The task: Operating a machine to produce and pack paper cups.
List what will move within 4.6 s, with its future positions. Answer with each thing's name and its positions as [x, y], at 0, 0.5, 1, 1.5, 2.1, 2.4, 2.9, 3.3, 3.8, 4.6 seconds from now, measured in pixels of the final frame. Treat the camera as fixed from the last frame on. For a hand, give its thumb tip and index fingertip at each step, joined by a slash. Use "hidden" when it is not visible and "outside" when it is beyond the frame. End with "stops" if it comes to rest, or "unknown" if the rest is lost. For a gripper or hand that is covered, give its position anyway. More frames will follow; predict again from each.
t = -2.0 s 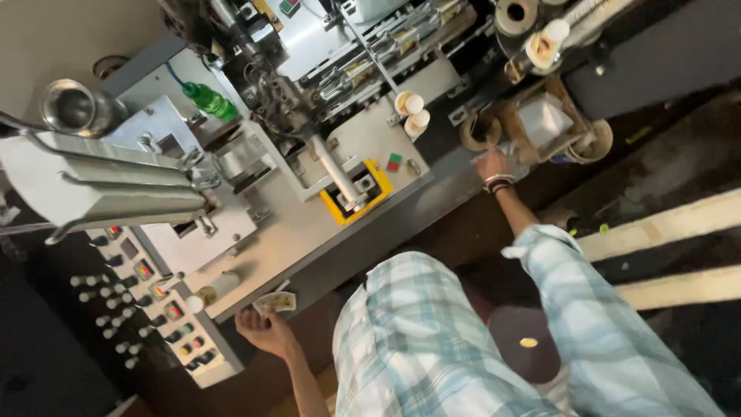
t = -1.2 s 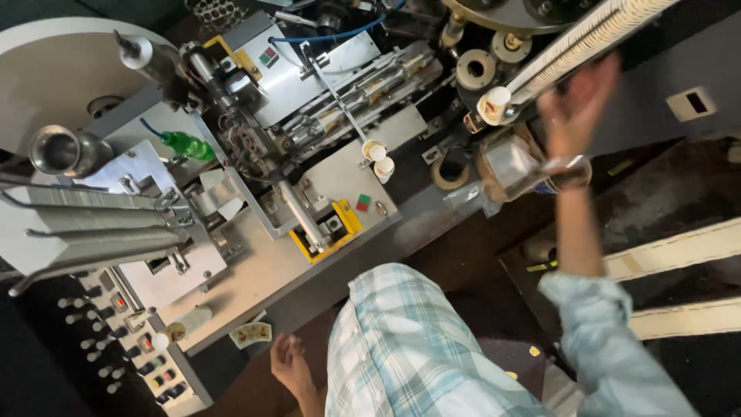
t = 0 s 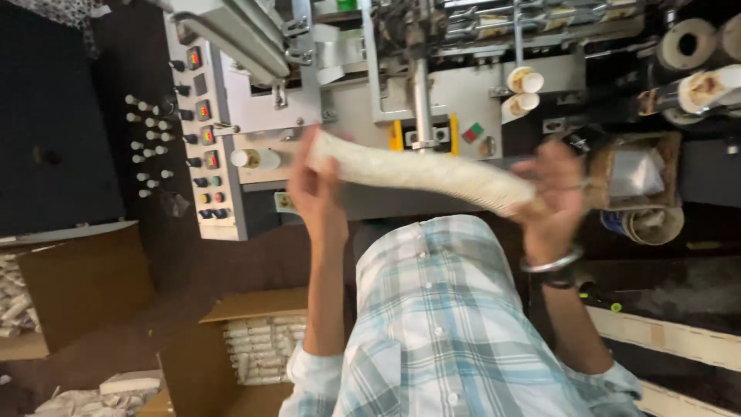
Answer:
long stack of paper cups: [423, 174] [442, 185] [386, 186] [313, 184] [226, 241] [231, 234] [232, 229] [254, 223] [238, 228] [241, 224]
short stack of paper cups: hidden hidden hidden hidden [271, 150] [234, 153] [212, 157] [212, 157] [241, 151] [246, 151]
left hand: [346, 164]/[330, 131] [377, 286]/[393, 247] [346, 266]/[354, 192] [277, 242]/[286, 191] [213, 246]/[210, 219] [212, 238]/[214, 214] [213, 234]/[215, 205] [228, 239]/[237, 199] [217, 237]/[223, 203] [220, 232]/[225, 198]
right hand: [511, 207]/[549, 153] [499, 118]/[488, 98] [375, 178]/[381, 160] [291, 180]/[309, 156] [274, 163]/[280, 143] [245, 164]/[245, 136] [232, 155]/[246, 124] [246, 187]/[253, 166] [248, 160]/[245, 135] [237, 156]/[245, 132]

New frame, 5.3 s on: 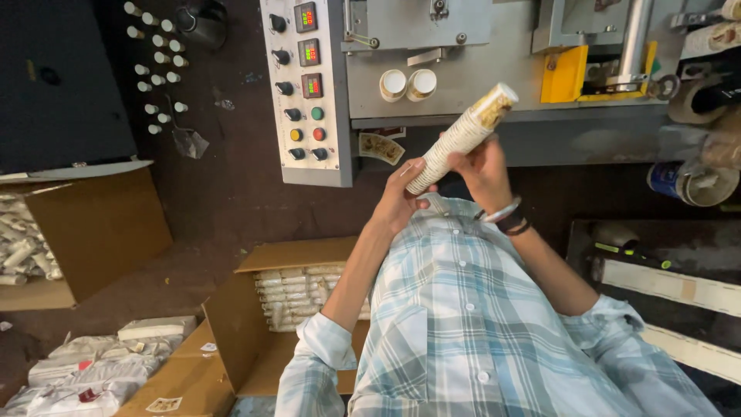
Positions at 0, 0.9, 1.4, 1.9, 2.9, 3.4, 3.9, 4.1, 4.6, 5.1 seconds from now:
long stack of paper cups: [461, 139] [401, 171] [421, 161] [560, 153] outside [716, 55] [626, 149] [608, 159] [625, 125] [528, 146]
left hand: [418, 163]/[430, 164] [387, 167]/[398, 164] [406, 159]/[418, 153] [503, 160]/[525, 167] [525, 149]/[523, 139] [533, 144]/[529, 135] [512, 139]/[510, 131] [521, 139]/[517, 131] [685, 163]/[705, 73] [545, 142]/[522, 87]
right hand: [456, 154]/[467, 122] [444, 93]/[467, 57] [473, 113]/[489, 77] [548, 170]/[559, 137] outside [658, 58]/[680, 55] [601, 141]/[614, 132] [569, 148]/[578, 134] [511, 204]/[500, 180] [607, 73]/[547, 68]

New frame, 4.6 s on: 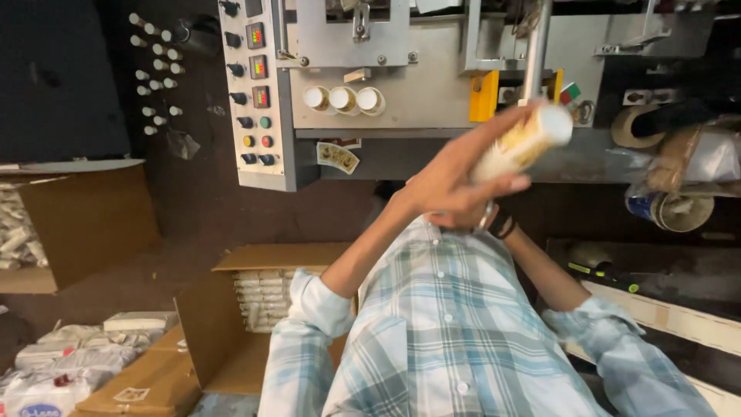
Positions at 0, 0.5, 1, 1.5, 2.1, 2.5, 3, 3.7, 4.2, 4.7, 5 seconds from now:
long stack of paper cups: [509, 153] [402, 169] [377, 167] [336, 197] [340, 193] [364, 195] [388, 171] [353, 183] [381, 180] [364, 177] [376, 182]
short stack of paper cups: hidden hidden hidden [406, 104] [392, 101] [384, 105] stops
left hand: [516, 192]/[520, 110] [418, 167]/[405, 116] [389, 211]/[381, 160] [357, 197]/[342, 157] [358, 194]/[344, 156] [381, 221]/[375, 166] [374, 208]/[378, 186] [358, 196]/[358, 171] [384, 195]/[389, 171] [367, 186]/[371, 165] [365, 175]/[383, 175]
right hand: [436, 223]/[429, 201] [471, 105]/[441, 98] [407, 142]/[407, 129] [391, 115]/[411, 91] [392, 110]/[406, 83] [394, 147]/[395, 119] [406, 166]/[415, 146] [411, 118]/[435, 102] [405, 166]/[410, 141] [402, 117]/[434, 85] [416, 153]/[430, 128]

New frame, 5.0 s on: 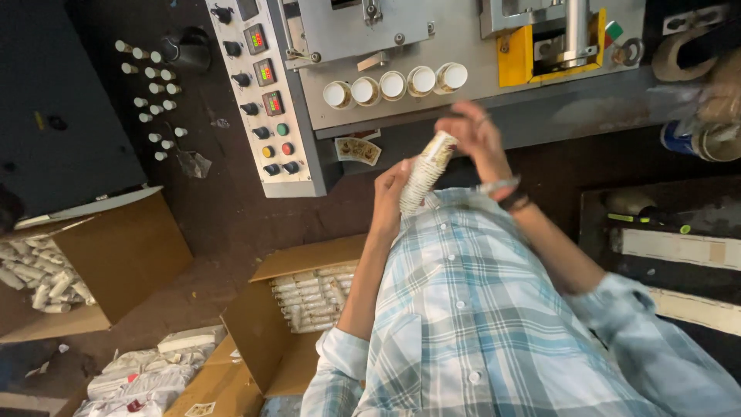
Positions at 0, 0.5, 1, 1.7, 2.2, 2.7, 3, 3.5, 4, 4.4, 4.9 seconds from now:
long stack of paper cups: [426, 171] [460, 159] [502, 144] [477, 150] [477, 88] [450, 87] stops
long stack of paper cups: hidden hidden hidden hidden hidden hidden hidden outside outside [591, 136] [476, 174]
left hand: [408, 165]/[424, 161] [424, 158]/[452, 160] [462, 180]/[454, 148] [443, 150]/[460, 141] [425, 160]/[432, 150] [435, 154]/[449, 144] [426, 127]/[453, 120] [439, 147]/[450, 132] [560, 171]/[519, 102] [511, 189]/[501, 156] [482, 195]/[460, 142]
right hand: [460, 132]/[468, 101] [442, 181]/[452, 144] [479, 168]/[493, 126] [463, 179]/[475, 140] [459, 98]/[480, 72] [487, 138]/[494, 118] outside outside outside [647, 129]/[661, 61] [498, 129]/[489, 107]

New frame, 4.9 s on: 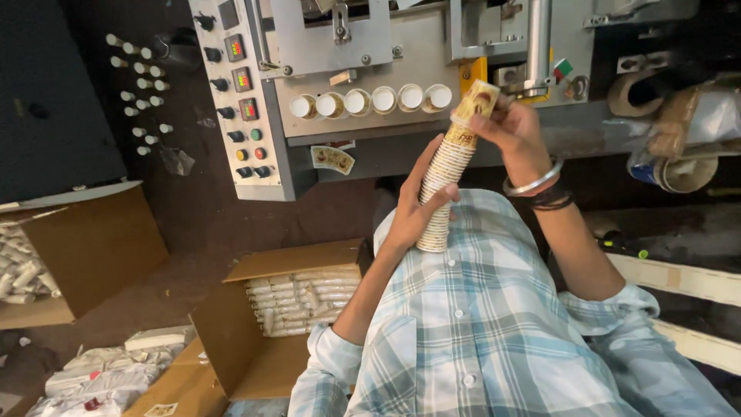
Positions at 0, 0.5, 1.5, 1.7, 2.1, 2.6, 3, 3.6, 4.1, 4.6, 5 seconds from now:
long stack of paper cups: [452, 168] [379, 187] [461, 150] [402, 170] [381, 171] [393, 162] [391, 161] [453, 175] [725, 12] outside outside
short stack of paper cups: hidden hidden hidden [488, 119] [454, 102] stops
clear plastic bag: hidden hidden hidden hidden hidden hidden hidden hidden hidden [656, 116] [630, 110]
left hand: [455, 189]/[438, 137] [383, 187]/[358, 152] [414, 174]/[424, 168] [395, 171]/[401, 164] [371, 169]/[380, 163] [381, 160]/[391, 155] [378, 160]/[388, 155] [423, 146]/[450, 156] [468, 166]/[471, 157] [450, 182]/[449, 174] [509, 164]/[501, 157]
right hand: [473, 125]/[468, 105] [420, 102]/[438, 70] [443, 168]/[457, 134] [446, 139]/[471, 109] [439, 109]/[471, 85] [435, 108]/[456, 95] [437, 108]/[460, 91] [434, 195]/[445, 155] [688, 13]/outside [605, 98]/[627, 74] [604, 119]/[627, 97]

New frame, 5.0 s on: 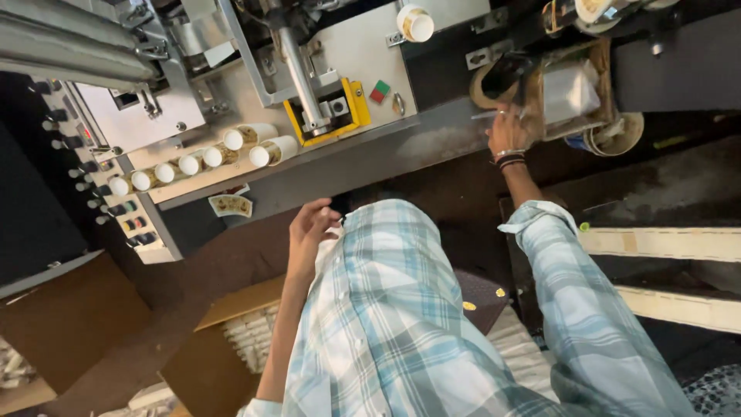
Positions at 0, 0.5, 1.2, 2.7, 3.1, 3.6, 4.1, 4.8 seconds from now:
short stack of paper cups: [272, 152] [272, 152] [272, 152] [272, 152] [272, 152] [272, 152] [272, 152] [260, 278]
clear plastic bag: [500, 122] [492, 144] [267, 238] [311, 187] [238, 234] [297, 240] [257, 205] [246, 269]
left hand: [322, 212]/[326, 202] [343, 208]/[342, 195] [278, 224]/[290, 189] [256, 232]/[268, 222] [294, 208]/[295, 199] [296, 240]/[300, 231] [266, 162]/[276, 157] [268, 211]/[281, 210]
right hand: [488, 129]/[502, 106] [486, 125]/[490, 126] [289, 218]/[292, 219] [344, 160]/[350, 163] [264, 203]/[265, 197] [322, 233]/[316, 231] [267, 143]/[265, 138] [257, 238]/[265, 249]

